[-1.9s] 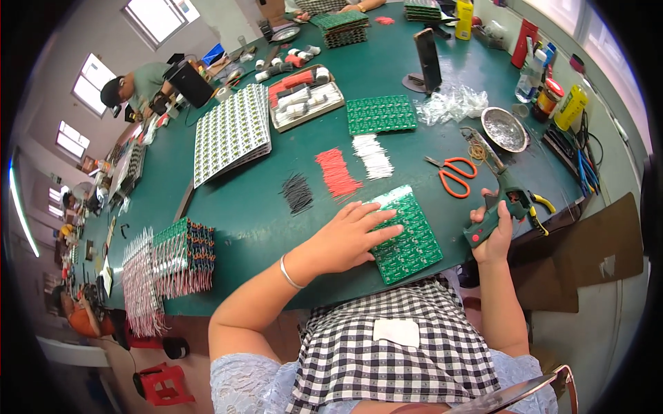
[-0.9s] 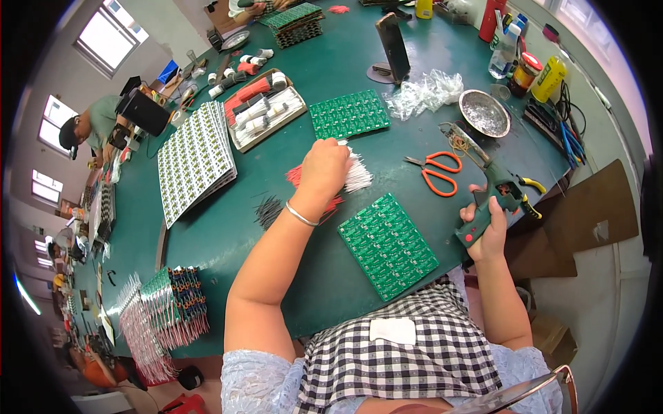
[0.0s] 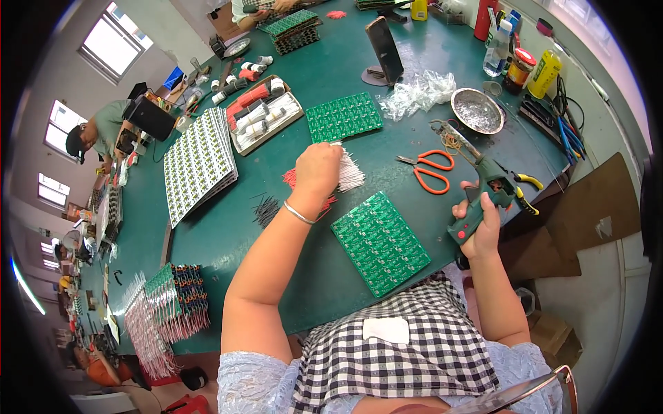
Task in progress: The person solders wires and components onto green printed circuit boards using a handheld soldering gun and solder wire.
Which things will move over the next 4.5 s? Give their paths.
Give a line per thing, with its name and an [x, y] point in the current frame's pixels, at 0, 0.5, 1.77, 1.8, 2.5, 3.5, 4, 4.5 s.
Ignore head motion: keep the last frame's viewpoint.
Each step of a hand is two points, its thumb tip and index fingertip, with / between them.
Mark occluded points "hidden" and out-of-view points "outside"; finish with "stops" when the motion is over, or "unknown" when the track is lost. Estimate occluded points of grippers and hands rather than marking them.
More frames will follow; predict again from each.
green soldering gun: [490, 178] [454, 195] [417, 222] [416, 221] [425, 214] [433, 259] [431, 261] [438, 250]
bunch of short white wires: [338, 146] [372, 242] [385, 257] [385, 256] [362, 254] [338, 238] stops
left hand: [332, 158]/[335, 159] [373, 245]/[378, 241] [384, 255]/[390, 259] [384, 255]/[391, 258] [359, 260]/[366, 253] [328, 242]/[332, 239] stops
right hand: [485, 194]/[478, 181] [453, 228]/[441, 197] [414, 253]/[404, 224] [415, 253]/[403, 224] [423, 244]/[412, 217] [431, 287]/[424, 273] [429, 286]/[424, 272] [432, 275]/[427, 258]

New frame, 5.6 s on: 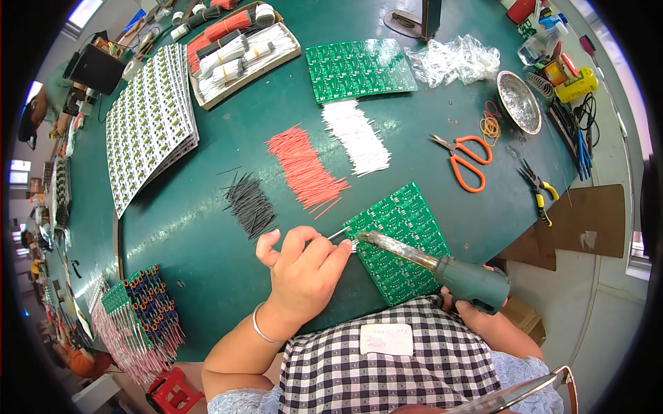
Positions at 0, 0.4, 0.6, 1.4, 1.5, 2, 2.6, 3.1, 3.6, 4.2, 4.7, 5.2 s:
green soldering gun: [455, 276] [467, 273] [469, 276] [454, 283] [458, 281] [451, 283] [472, 282] [463, 294] [453, 294] [464, 294] [460, 302] [473, 297]
bunch of short white wires: [351, 246] [351, 245] [353, 252] [355, 255] [356, 255] [357, 256] [357, 256] [363, 266] [363, 266] [365, 268] [369, 277] hidden
right hand: [450, 304]/[446, 285] [458, 302]/[453, 274] [459, 302]/[455, 279] [450, 311]/[445, 289] [453, 313]/[447, 288] [449, 311]/[445, 290] [465, 314]/[457, 277] [458, 319]/[458, 293] [449, 320]/[446, 302] [462, 322]/[457, 290] [453, 326]/[452, 313] [465, 326]/[459, 300]

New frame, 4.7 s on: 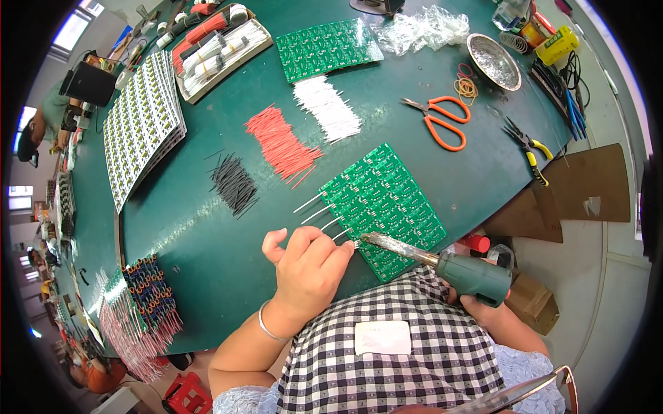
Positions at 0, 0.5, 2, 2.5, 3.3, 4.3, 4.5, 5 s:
green soldering gun: [458, 271] [469, 264] [467, 277] [469, 277] [463, 289] [473, 283] [478, 282] [462, 286]
bunch of short white wires: [353, 245] hidden [361, 256] [362, 255] [369, 266] stops
right hand: [452, 298]/[449, 283] [463, 295]/[455, 269] [460, 301]/[460, 274] [460, 306]/[465, 273] [458, 315]/[458, 295] [466, 309]/[463, 291] [474, 306]/[469, 289] [460, 312]/[458, 294]

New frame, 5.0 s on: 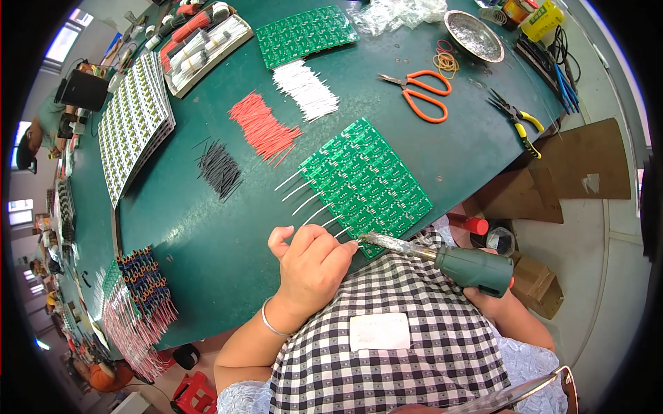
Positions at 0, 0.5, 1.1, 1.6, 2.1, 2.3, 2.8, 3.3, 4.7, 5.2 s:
green soldering gun: [457, 264] [471, 256] [475, 264] [469, 272] [468, 272] [471, 270] [468, 271] [475, 265] [488, 167] [494, 133]
bunch of short white wires: [356, 242] [356, 242] [357, 245] [363, 255] [363, 254] [363, 253] [362, 253] [362, 253] [234, 135] [288, 86]
left hand: [346, 249]/[351, 250] [346, 249]/[351, 250] [346, 250]/[353, 251] [351, 260]/[359, 261] stops
right hand: [456, 292]/[453, 273] [467, 284]/[464, 262] [469, 290]/[464, 273] [464, 299]/[461, 282] [463, 298]/[461, 280] [466, 297]/[462, 279] [464, 296]/[463, 276] [470, 291]/[467, 269] [500, 189]/[471, 173] [500, 152]/[476, 136]

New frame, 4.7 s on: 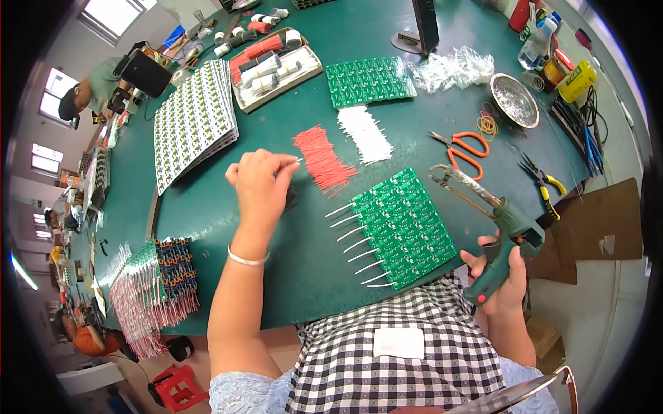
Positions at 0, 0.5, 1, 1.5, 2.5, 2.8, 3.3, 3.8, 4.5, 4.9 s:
green soldering gun: [511, 226] [521, 195] [520, 188] [520, 187] [520, 183] [520, 183] [520, 182] [520, 179] [515, 195] [438, 222]
bunch of short white wires: [298, 160] [351, 126] hidden hidden hidden hidden hidden hidden hidden hidden
bunch of short black wires: hidden hidden hidden hidden [273, 166] [267, 158] [274, 157] [253, 164] [327, 212] [392, 263]
left hand: [295, 167]/[292, 165] [350, 132]/[345, 130] [266, 139]/[265, 132] [275, 177]/[272, 164] [271, 170]/[270, 167] [266, 163]/[265, 160] [267, 161]/[268, 156] [247, 170]/[249, 163] [327, 219]/[341, 218] [401, 269]/[407, 274]
right hand: [518, 246]/[496, 230] [524, 213]/[506, 196] [526, 210]/[506, 192] unknown

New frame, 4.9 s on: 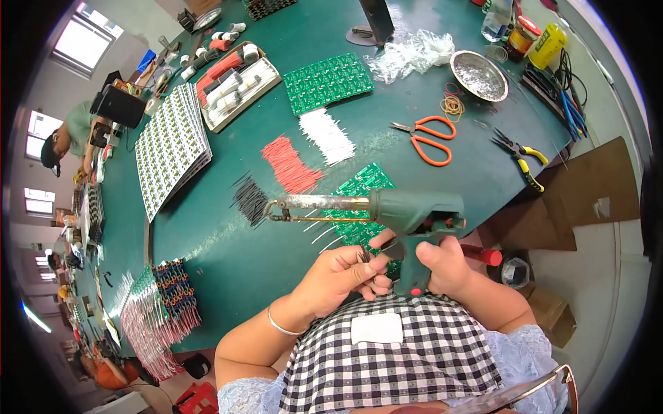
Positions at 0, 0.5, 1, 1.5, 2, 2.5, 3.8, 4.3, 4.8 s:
green soldering gun: [399, 213] [384, 208] [435, 182] [456, 181] [399, 201] [390, 214] [434, 244] [431, 246] [438, 238]
bunch of short black wires: [365, 258] [363, 253] [243, 176] [261, 176] [366, 243] [375, 246] [327, 217] stops
left hand: [373, 263]/[381, 267] [369, 256]/[382, 264] [239, 180]/[238, 178] [265, 188]/[267, 177] [364, 249]/[377, 246] [373, 249]/[386, 239] [317, 221]/[318, 223] stops
right hand: [422, 245]/[384, 226] [414, 244]/[373, 218] [452, 212]/[424, 179] [467, 210]/[445, 180] [413, 244]/[377, 200] [405, 253]/[386, 220] [429, 270]/[429, 244] stops

